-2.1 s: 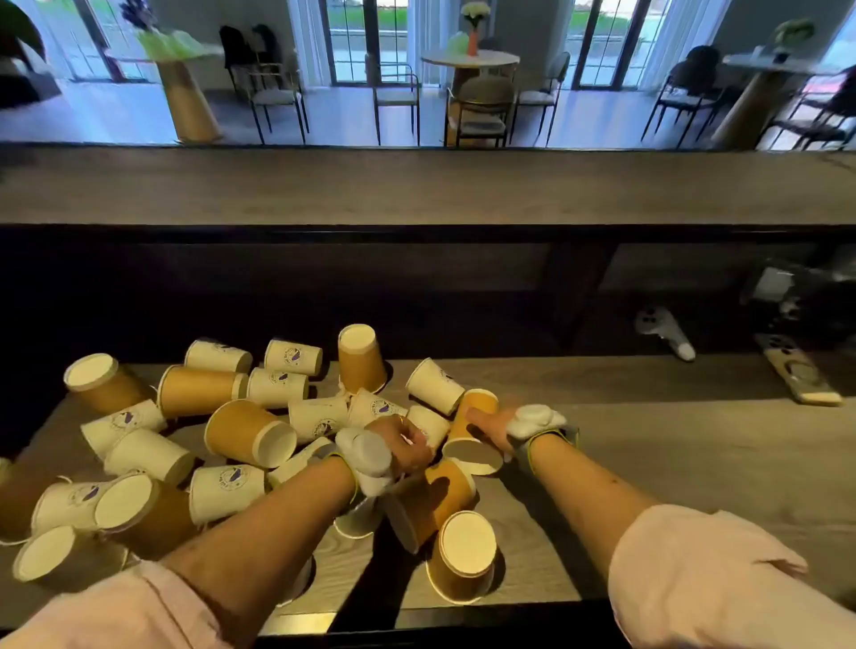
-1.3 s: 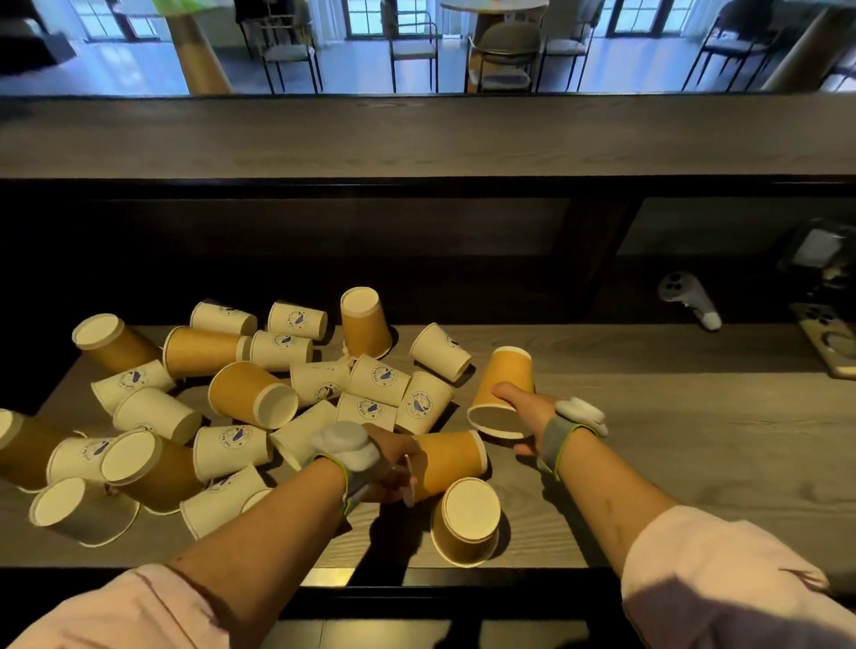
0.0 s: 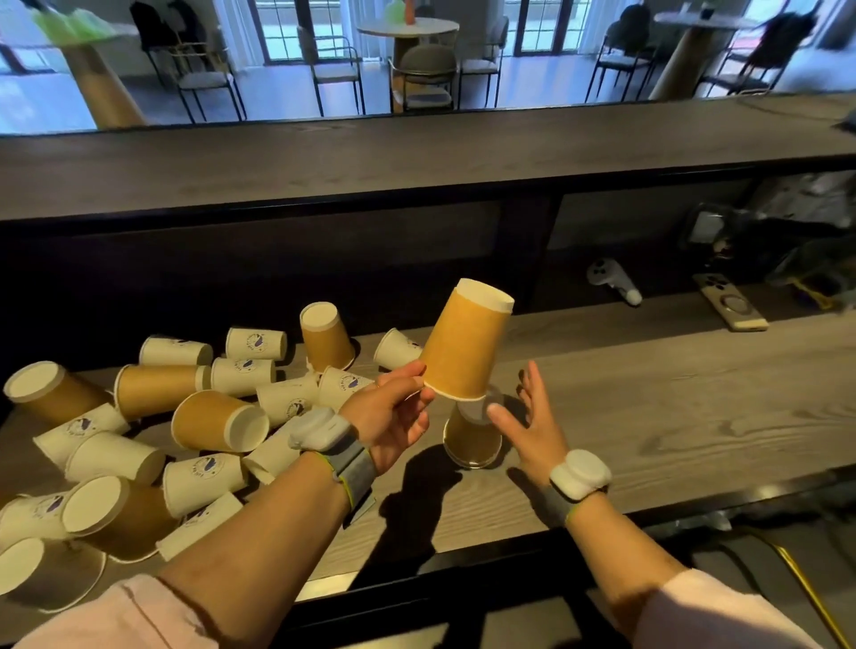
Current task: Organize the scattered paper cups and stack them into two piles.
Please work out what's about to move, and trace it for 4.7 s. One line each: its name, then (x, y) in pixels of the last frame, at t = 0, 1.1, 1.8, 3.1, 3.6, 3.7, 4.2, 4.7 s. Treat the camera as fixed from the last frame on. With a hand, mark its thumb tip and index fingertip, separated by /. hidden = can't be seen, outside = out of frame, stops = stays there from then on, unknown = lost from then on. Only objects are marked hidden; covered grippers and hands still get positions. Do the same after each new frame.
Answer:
brown paper cup: (467, 340) (474, 401) stops
white paper cup with logo: (205, 482) (205, 482) (205, 482) (203, 470) (263, 530) stops
white paper cup with logo: (340, 428) (340, 428) (340, 428) (340, 428) (324, 448) (323, 449) (360, 437) (373, 449)
white paper cup with logo: (273, 454) (273, 454) (273, 454) (263, 527) hidden hidden hidden hidden
white paper cup with logo: (199, 527) (199, 527) (199, 527) hidden (226, 551) (229, 562) (229, 585) (216, 547)
white paper cup with logo: hidden (342, 470) (256, 547) (263, 554) stops
left hand: (425, 385)/(426, 367) (347, 479)/(334, 427) (258, 557)/(249, 492) (216, 503)/(159, 446) (223, 562)/(220, 496) (208, 554)/(212, 490) (245, 592)/(228, 550) (223, 566)/(210, 512)
right hand: (478, 411)/(525, 359) (430, 456)/(439, 472) (340, 463)/(341, 419) (254, 570)/(265, 470) (317, 472)/(302, 462) (297, 454)/(295, 427) (293, 464)/(319, 443) (313, 467)/(349, 440)

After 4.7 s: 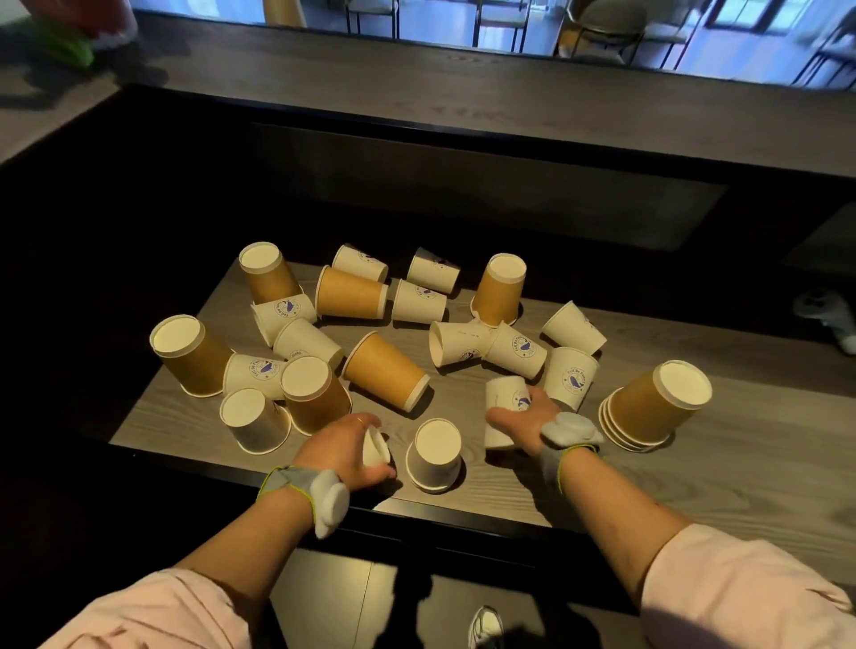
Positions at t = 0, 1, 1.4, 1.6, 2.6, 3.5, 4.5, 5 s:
white paper cup with logo: (457, 344) (457, 344) (457, 344) (457, 344) (477, 322) hidden hidden hidden
white paper cup with logo: (515, 351) (515, 351) (515, 351) (515, 351) (515, 351) (515, 351) (508, 350) (518, 408)
white paper cup with logo: (574, 329) (574, 329) (574, 329) (574, 329) (574, 329) (574, 329) (554, 321) (545, 323)
white paper cup with logo: (567, 377) (582, 374) (571, 374) (566, 372) (547, 389) (525, 412) (524, 409) hidden
white paper cup with logo: (373, 448) (442, 442) (483, 418) (494, 413) (493, 421) hidden hidden hidden
white paper cup with logo: (435, 474) (447, 469) (489, 442) (500, 436) (489, 439) hidden hidden hidden
left hand: (396, 469)/(383, 418) (470, 462)/(457, 407) (512, 433)/(494, 383) (533, 409)/(501, 354) (493, 327)/(470, 291) (455, 396)/(466, 369) (486, 355)/(495, 341) (487, 413)/(494, 400)
right hand: (487, 410)/(514, 396) (562, 410)/(557, 375) (570, 419)/(553, 385) (569, 396)/(558, 366) (560, 387)/(552, 369) (508, 438)/(508, 381) (562, 352)/(585, 342) (544, 349)/(564, 341)

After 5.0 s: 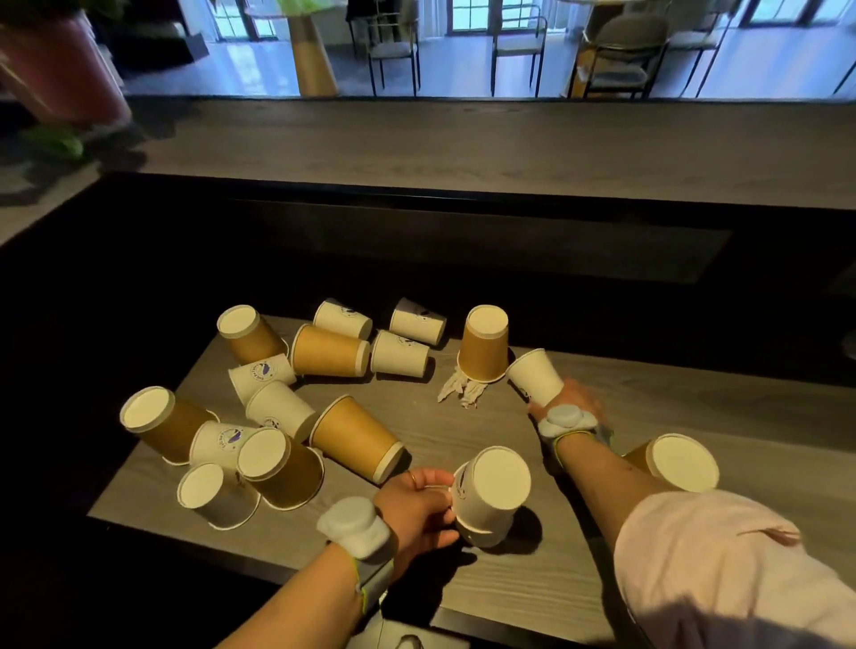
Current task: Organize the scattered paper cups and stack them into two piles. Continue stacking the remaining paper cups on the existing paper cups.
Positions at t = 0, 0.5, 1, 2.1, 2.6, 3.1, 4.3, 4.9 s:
brown paper cup: (357, 439) (357, 439) (357, 439) (346, 426) (630, 339) (660, 500) hidden hidden
brown paper cup: (281, 467) (281, 467) (281, 467) (298, 472) (455, 335) (688, 432) (633, 459) (633, 459)
white paper cup with logo: (536, 377) (529, 455) (482, 502) (487, 462) stops
left hand: (450, 498)/(456, 485) (454, 502)/(462, 484) (390, 494)/(398, 473) (295, 441)/(301, 411) (446, 339)/(425, 268) (705, 445)/(686, 347) (216, 512)/(203, 452) (215, 508)/(217, 465)
right hand: (534, 408)/(559, 397) (522, 469)/(526, 408) (472, 521)/(472, 459) (348, 466)/(377, 425) (627, 349)/(678, 279) (661, 510)/(669, 428) (253, 469)/(249, 435) (215, 471)/(235, 433)

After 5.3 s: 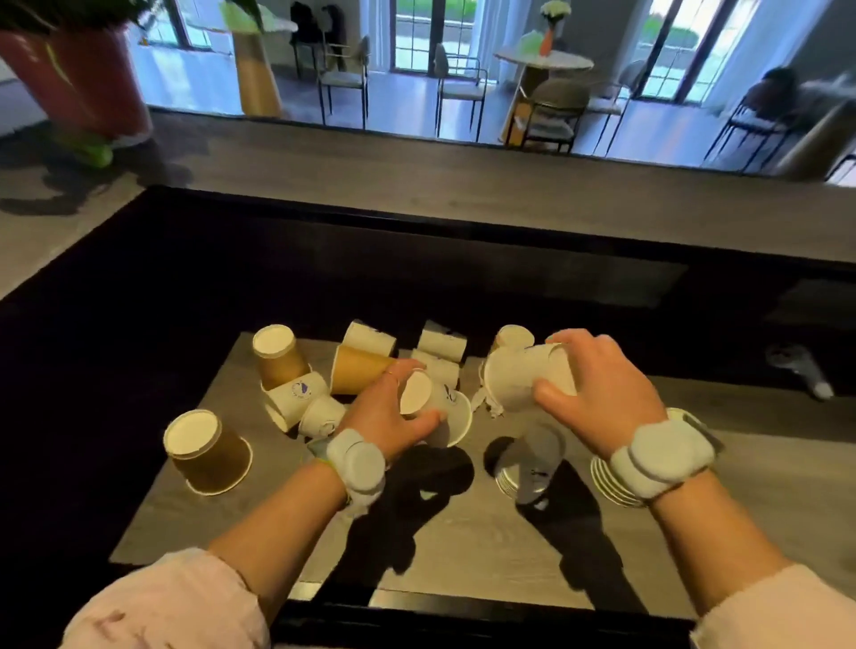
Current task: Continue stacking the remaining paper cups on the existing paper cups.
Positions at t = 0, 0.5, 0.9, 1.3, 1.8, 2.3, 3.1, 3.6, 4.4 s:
white paper cup with logo: (294, 397) (294, 397) (294, 397) (294, 397) (298, 392) (323, 404) (487, 373) (523, 405) (490, 421)
white paper cup with logo: (322, 418) (322, 418) (322, 418) (322, 418) (332, 421) (365, 366) (509, 441) (516, 445) hidden
white paper cup with logo: (527, 376) (530, 453) hidden hidden hidden hidden hidden hidden hidden
white paper cup with logo: (436, 408) (542, 391) (524, 452) (521, 450) (521, 450) (521, 450) hidden hidden hidden
left hand: (443, 415)/(426, 369) (553, 396)/(534, 335) (528, 470)/(523, 398) (399, 416)/(388, 385) (297, 420)/(299, 409) (301, 405)/(303, 394) (458, 387)/(463, 373) (471, 390)/(477, 379) (359, 396)/(327, 369)
right hand: (531, 387)/(543, 341) (526, 468)/(531, 413) (571, 426)/(554, 405) (457, 366)/(439, 357) (328, 446)/(339, 410) (359, 379)/(376, 347) (489, 464)/(505, 387) (505, 424)/(522, 373) (471, 474)/(494, 488)

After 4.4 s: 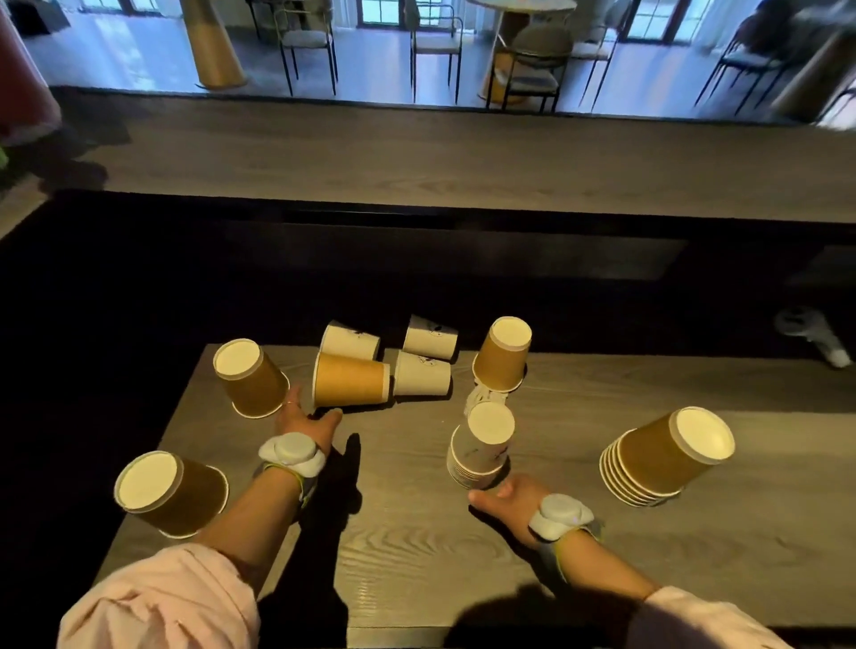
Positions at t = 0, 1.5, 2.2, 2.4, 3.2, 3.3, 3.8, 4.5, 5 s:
white paper cup with logo: (349, 343) (343, 390) (339, 413) (327, 425) (376, 363) (420, 346) (488, 352) (501, 401) (492, 419)
white paper cup with logo: (421, 375) (421, 375) (426, 386) (383, 426) (531, 344) (608, 352) (724, 402) (488, 457) hidden
left hand: (339, 413)/(300, 384) (337, 401)/(304, 387) (341, 438)/(325, 397) (329, 450)/(310, 411) (371, 380)/(352, 354) (413, 364)/(393, 335) (484, 365)/(468, 332) (508, 411)/(505, 360) (522, 420)/(530, 365)
right hand: (468, 495)/(496, 508) (373, 399)/(382, 385) (386, 401)/(409, 378) (388, 394)/(407, 384) (507, 331)/(586, 268) (588, 336)/(667, 280) (684, 399)/(760, 347) (473, 449)/(478, 399) (465, 452)/(487, 374)

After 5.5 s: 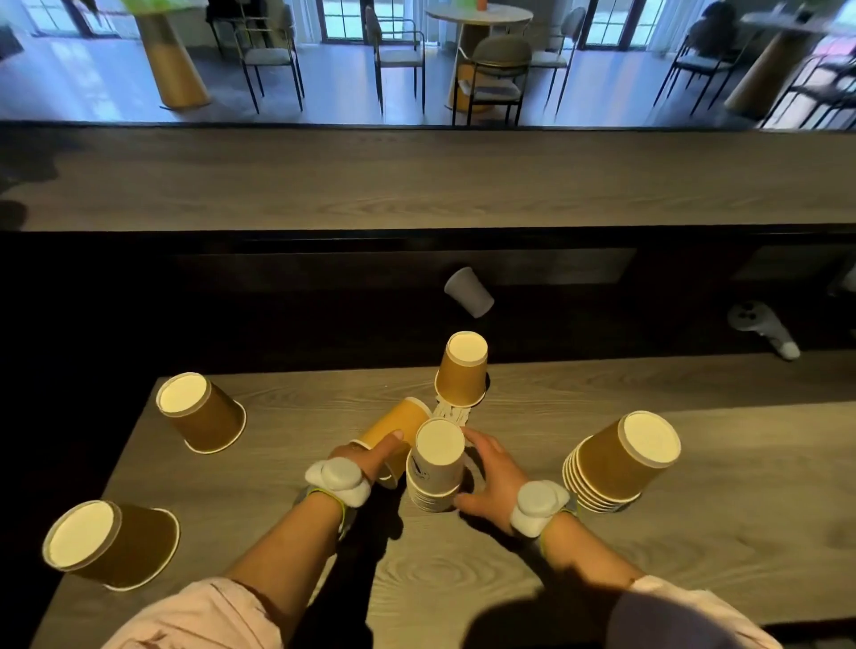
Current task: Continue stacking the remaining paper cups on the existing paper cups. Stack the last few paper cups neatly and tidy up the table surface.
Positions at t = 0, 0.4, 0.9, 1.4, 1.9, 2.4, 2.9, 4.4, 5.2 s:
brown paper cup: (461, 368) (459, 368) (569, 337) (644, 459) (670, 482) hidden hidden hidden hidden
brown paper cup: (395, 428) (372, 418) (464, 291) (591, 339) (638, 394) (596, 442) (596, 442) (596, 442) hidden
brown paper cup: (201, 412) (201, 412) (201, 412) (201, 412) (201, 412) (201, 412) (201, 412) (716, 391) (640, 442)
brown paper cup: (110, 545) (110, 545) (110, 545) (110, 545) (110, 545) (110, 545) (120, 536) (539, 337) (627, 390)
left hand: (397, 432)/(391, 463) (353, 430)/(347, 441) (437, 319)/(453, 328) (595, 369)/(614, 389) (633, 404)/(628, 402) (509, 410)/(513, 406) (98, 550)/outside (628, 359)/(558, 279) (713, 411)/(689, 351)
right hand: (450, 497)/(456, 429) (443, 363)/(475, 320) (566, 331)/(607, 275) (618, 462)/(651, 393) (665, 433)/(714, 365) (630, 409)/(679, 346) (182, 487)/(224, 419) (711, 397)/(801, 316) (649, 453)/(660, 396)

